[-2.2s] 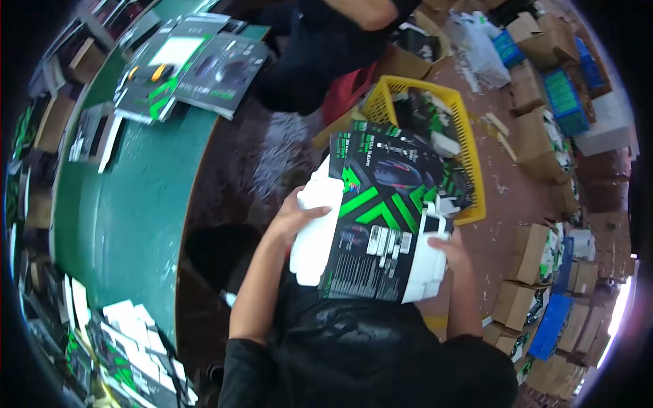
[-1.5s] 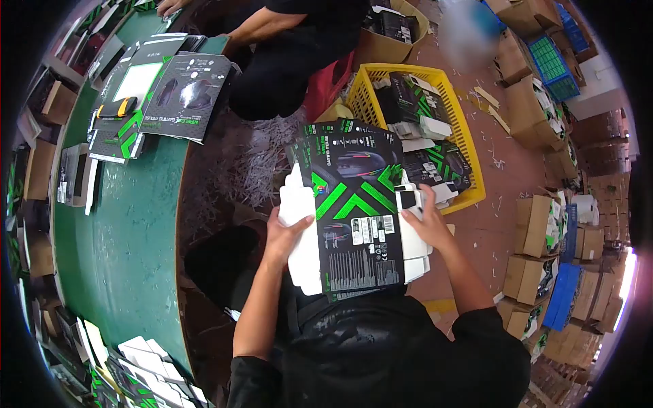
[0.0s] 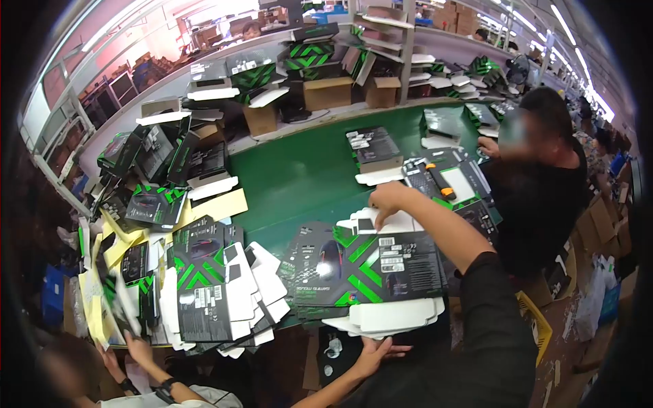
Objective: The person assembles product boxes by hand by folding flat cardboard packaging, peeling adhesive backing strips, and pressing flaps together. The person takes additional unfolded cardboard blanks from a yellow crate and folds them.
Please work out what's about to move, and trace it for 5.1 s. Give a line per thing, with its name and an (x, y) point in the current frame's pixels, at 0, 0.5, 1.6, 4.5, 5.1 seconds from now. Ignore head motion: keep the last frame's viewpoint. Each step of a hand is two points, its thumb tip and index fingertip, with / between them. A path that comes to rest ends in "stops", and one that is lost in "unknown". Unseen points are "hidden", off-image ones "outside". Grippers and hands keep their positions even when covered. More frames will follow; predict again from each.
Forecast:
stack of flat black-and-green box blanks: (365, 270) (487, 272) stops
black-and-green mouse box: hidden (386, 263) (448, 293) (442, 300) (441, 284)
left hand: (389, 337)/(382, 321) (381, 301)/(369, 276) (432, 267)/(433, 250) unknown
right hand: (382, 232)/(381, 210) (463, 279)/(471, 284) (514, 319)/(520, 313) (490, 235)/(512, 238) (489, 220)/(506, 218)

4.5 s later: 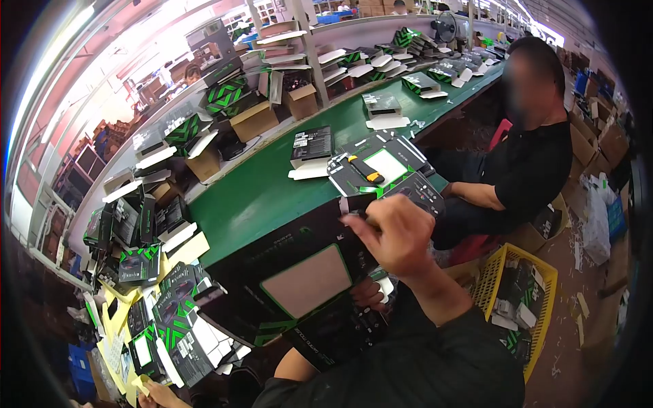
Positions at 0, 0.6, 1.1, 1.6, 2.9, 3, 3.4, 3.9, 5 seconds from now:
black-and-green mouse box: (301, 291) (302, 277) (280, 278) (285, 277) (217, 266) (195, 264) (335, 264) (370, 224) (324, 270)
right hand: (348, 220)/(375, 216) (348, 205)/(369, 197) (359, 224)/(374, 216) (361, 213)/(369, 209) (364, 252)/(373, 245) (380, 276)/(388, 262) (407, 241)/(426, 219) (378, 257)/(403, 247) (362, 276)/(356, 247)

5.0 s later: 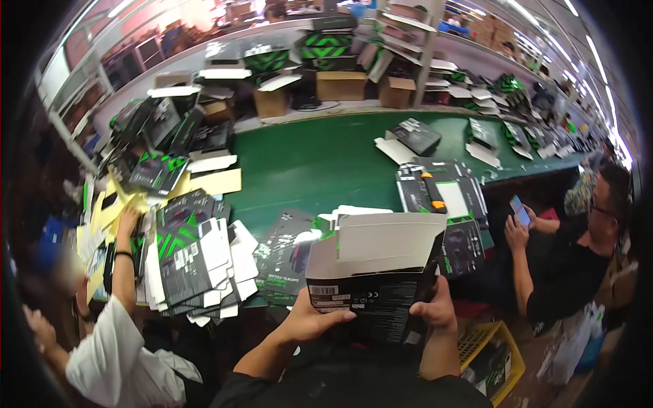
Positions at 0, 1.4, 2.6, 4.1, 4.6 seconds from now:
black-and-green mouse box: (372, 286) (340, 304) (340, 329) (362, 319) (357, 330)
left hand: (353, 315)/(354, 290) (314, 267)/(318, 260) (317, 288)/(329, 289) (345, 305)/(343, 301) (343, 322)/(337, 288)
right hand: (409, 311)/(410, 276) (377, 273)/(383, 274) (379, 281)/(371, 281) (387, 312)/(387, 301) (396, 312)/(395, 303)

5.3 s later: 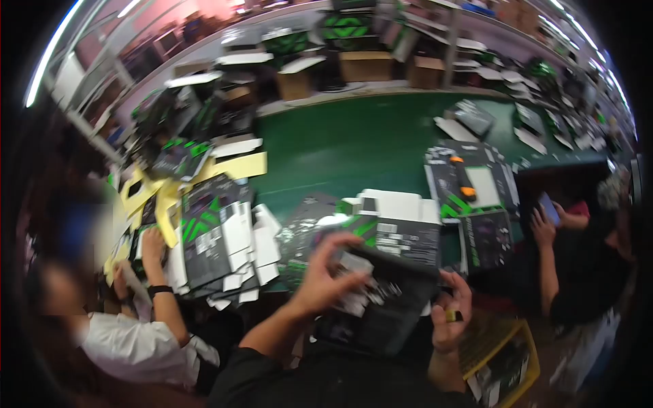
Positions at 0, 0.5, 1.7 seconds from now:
black-and-green mouse box: (380, 301) (372, 126) (372, 126)
black-and-green mouse box blank: (367, 230) (367, 230) (379, 284)
left hand: (362, 269)/(355, 235) (357, 179)/(339, 151) (397, 301)/(399, 283)
right hand: (438, 307)/(453, 276) (472, 317)/(462, 310) (434, 288)/(448, 286)

